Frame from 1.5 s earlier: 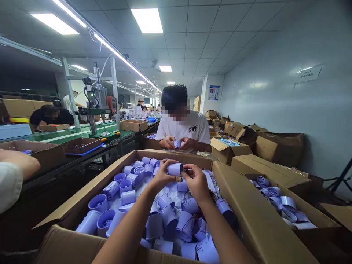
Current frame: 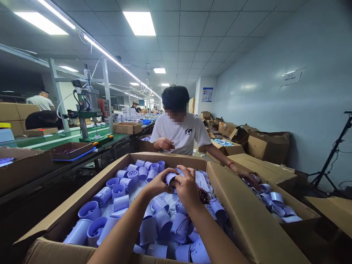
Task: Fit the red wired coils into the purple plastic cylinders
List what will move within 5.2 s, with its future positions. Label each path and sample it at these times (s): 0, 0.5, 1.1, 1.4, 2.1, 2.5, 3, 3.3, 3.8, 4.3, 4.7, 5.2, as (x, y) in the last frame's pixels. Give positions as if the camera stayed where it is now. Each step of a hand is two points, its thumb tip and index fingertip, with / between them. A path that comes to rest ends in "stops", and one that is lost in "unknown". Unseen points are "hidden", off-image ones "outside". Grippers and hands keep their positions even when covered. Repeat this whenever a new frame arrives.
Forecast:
purple plastic cylinder: hidden hidden hidden hidden hidden hidden (168, 179) (166, 188) (168, 186) (171, 184) (171, 183) (167, 179)
red wired coil: hidden hidden hidden hidden hidden hidden hidden hidden (184, 179) (179, 173) (176, 173) (186, 170)
left hand: (172, 193)/(178, 173) (173, 189)/(174, 169) (175, 189)/(174, 167) (174, 187)/(173, 168) (170, 198)/(165, 201) (168, 192)/(167, 189) (170, 175)/(168, 181) (172, 182)/(172, 185) (184, 190)/(184, 179) (178, 173)/(181, 175) (176, 173)/(179, 173) (171, 170)/(172, 169)
right hand: (177, 178)/(170, 182) (174, 177)/(168, 179) (173, 175)/(175, 163) (171, 176)/(170, 166) (209, 160)/(202, 159) unknown

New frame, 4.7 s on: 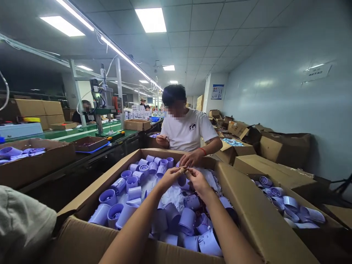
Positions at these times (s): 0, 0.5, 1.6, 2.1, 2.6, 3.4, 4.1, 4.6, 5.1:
purple plastic cylinder: (180, 178) (176, 174) (172, 176) (172, 174) (173, 170) (172, 167) (175, 170) stops
red wired coil: (185, 169) (195, 167) (184, 176) (194, 168) (195, 169) (184, 178) (182, 179) stops
left hand: (186, 169)/(188, 169) (181, 166)/(181, 166) (175, 163)/(177, 166) (167, 160)/(175, 167) (174, 161)/(174, 165) (174, 172)/(175, 161) (179, 178)/(180, 166) (179, 179)/(183, 169) (172, 180)/(180, 167)
right hand: (184, 170)/(184, 171) (195, 165)/(194, 164) (183, 175)/(182, 175) (194, 169)/(192, 164) (193, 169)/(193, 164) (182, 178)/(180, 175) (180, 178)/(179, 176) (180, 178)/(178, 177) (179, 182)/(176, 182)

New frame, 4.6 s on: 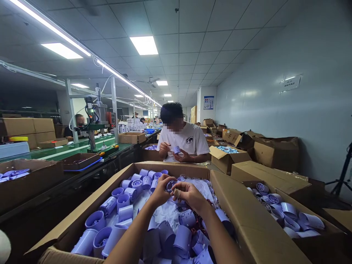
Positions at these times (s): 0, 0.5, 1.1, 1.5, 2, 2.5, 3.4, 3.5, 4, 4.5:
purple plastic cylinder: (171, 186) (170, 185) (172, 188) (173, 189) (176, 190) (175, 188) (178, 187) (177, 187) (179, 188) (214, 171)
left hand: (174, 193)/(177, 182) (167, 195)/(175, 179) (167, 201)/(178, 185) (168, 199)/(179, 185) (173, 197)/(183, 185) (173, 194)/(182, 183) (176, 196)/(181, 183) (175, 195)/(181, 183) (175, 197)/(184, 185) (179, 196)/(179, 184)
right hand: (172, 192)/(172, 191) (173, 196)/(170, 197) (179, 202)/(177, 192) (179, 191)/(177, 188) (177, 190)/(174, 190) (176, 188)/(174, 185) (173, 185)/(174, 176) (174, 185)/(174, 177) (176, 187)/(175, 179) (205, 170)/(201, 170)

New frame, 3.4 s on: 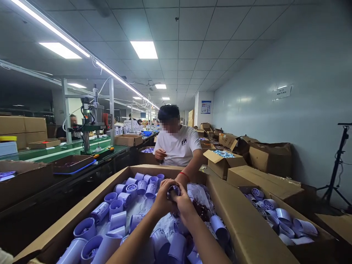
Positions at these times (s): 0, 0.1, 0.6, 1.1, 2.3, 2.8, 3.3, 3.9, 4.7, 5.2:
purple plastic cylinder: (174, 192) (173, 193) (175, 194) (210, 176) hidden hidden hidden hidden hidden hidden
purple plastic cylinder: hidden hidden hidden (174, 199) (168, 192) (170, 196) (167, 203) (156, 195) (161, 183) (164, 186)
red wired coil: hidden hidden hidden hidden hidden (185, 189) (185, 188) (186, 188) (179, 188) (174, 193)
left hand: (171, 201)/(177, 188) (171, 201)/(178, 188) (170, 202)/(180, 190) (175, 201)/(176, 189) (171, 199)/(173, 187) (175, 196)/(176, 187) (167, 203)/(180, 194) (158, 193)/(169, 189) (165, 192)/(163, 178) (168, 192)/(166, 178)
right hand: (169, 190)/(170, 181) (170, 190)/(170, 181) (172, 193)/(171, 184) (202, 174)/(198, 175) (182, 214)/(179, 210) (182, 184)/(182, 186) (184, 183)/(185, 181) (183, 184)/(184, 184) (179, 187)/(180, 185) (171, 194)/(174, 192)

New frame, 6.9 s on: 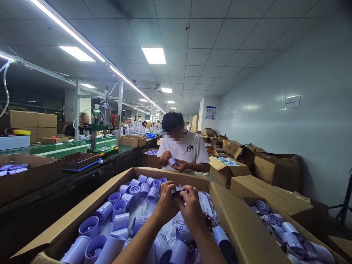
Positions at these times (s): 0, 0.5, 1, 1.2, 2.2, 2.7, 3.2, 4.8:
left hand: (176, 198)/(177, 191) (178, 199)/(182, 190) (180, 205)/(188, 201) (178, 206)/(188, 200) (176, 201)/(177, 188) unknown
right hand: (178, 197)/(175, 198) (179, 196)/(180, 189) (181, 204)/(181, 196) (182, 204)/(180, 198) (175, 198)/(178, 192) (213, 181)/(204, 177) unknown

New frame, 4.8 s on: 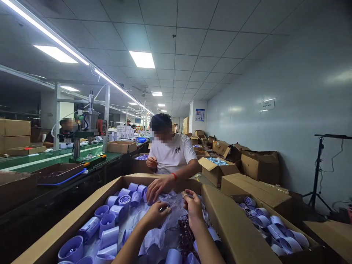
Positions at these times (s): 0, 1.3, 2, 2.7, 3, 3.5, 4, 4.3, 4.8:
purple plastic cylinder: hidden (161, 199) (159, 195) (163, 200) (162, 199) (163, 202) (164, 202) (163, 200) (166, 206)
red wired coil: (185, 197) (184, 190) (176, 198) (172, 205) (171, 204) (172, 203) (174, 202) (172, 202) (170, 207)
right hand: (182, 191)/(185, 191) (185, 188)/(185, 187) (175, 198)/(175, 195) (170, 202)/(170, 202) (169, 202)/(170, 202) (169, 200)/(169, 201) (172, 200)/(172, 199) (169, 200)/(170, 201) (166, 209)/(165, 203)

